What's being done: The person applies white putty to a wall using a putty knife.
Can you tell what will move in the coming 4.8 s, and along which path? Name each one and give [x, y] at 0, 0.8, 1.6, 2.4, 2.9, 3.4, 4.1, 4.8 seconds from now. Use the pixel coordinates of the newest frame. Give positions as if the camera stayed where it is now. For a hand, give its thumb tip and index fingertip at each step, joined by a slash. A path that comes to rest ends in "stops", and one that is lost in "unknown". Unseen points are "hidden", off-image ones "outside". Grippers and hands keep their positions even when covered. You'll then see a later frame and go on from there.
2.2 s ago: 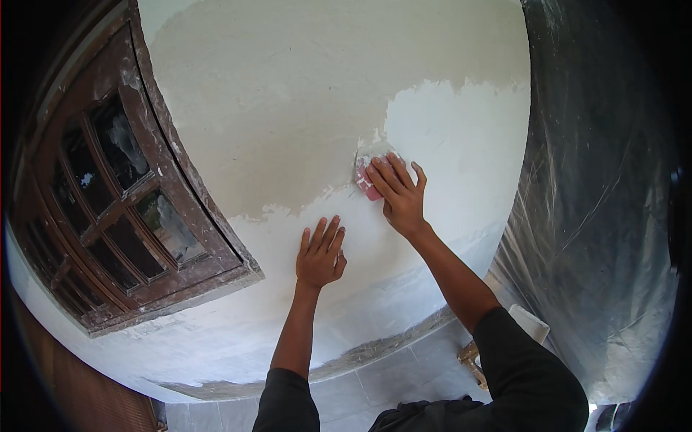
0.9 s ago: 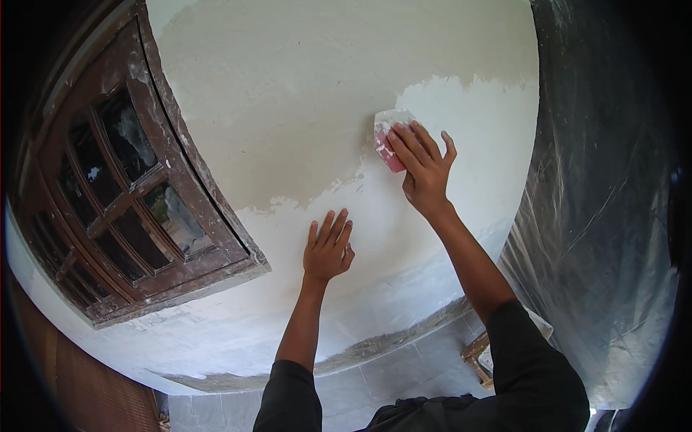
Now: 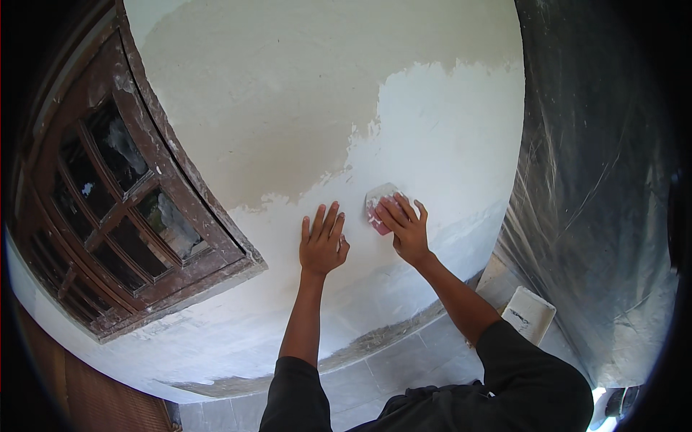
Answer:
pink-handled putty knife: [382, 208] [437, 303] [526, 345] [493, 358] [486, 365] [490, 369] [488, 365] [501, 375]
left hand: [337, 236]/[339, 214] [362, 265]/[354, 238] [499, 355]/[494, 337] [480, 357]/[488, 333] [478, 357]/[487, 331] [479, 358]/[487, 331] [481, 358]/[487, 332] [478, 353]/[488, 328]
right hand: [398, 221]/[377, 206] [443, 305]/[435, 299] [529, 345]/[525, 344] [498, 365]/[496, 354] [489, 374]/[489, 359] [493, 378]/[491, 364] [491, 375]/[490, 359] [502, 383]/[502, 372]

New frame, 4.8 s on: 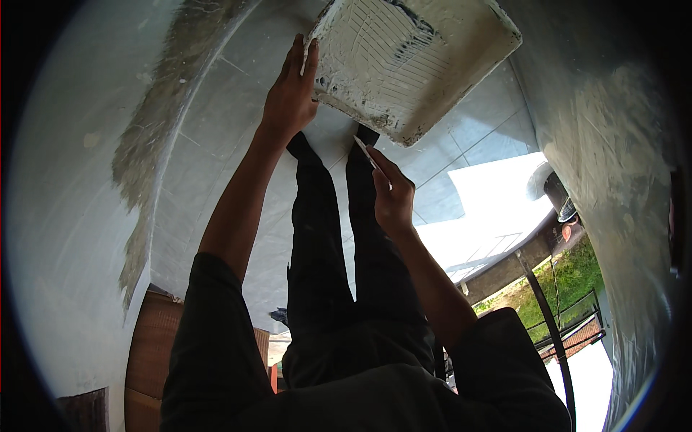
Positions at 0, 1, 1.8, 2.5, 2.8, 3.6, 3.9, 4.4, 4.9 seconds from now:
pink-handled putty knife: [369, 156] [394, 57] [426, 65] [392, 53] [425, 57] [389, 91] [388, 65] [411, 41] [443, 101]
right hand: [374, 173]/[370, 149] [399, 65]/[393, 52] [422, 73]/[423, 69] [383, 67]/[394, 53] [407, 67]/[422, 61] [397, 99]/[385, 85] [389, 72]/[384, 64] [412, 53]/[407, 47] [444, 111]/[443, 82]

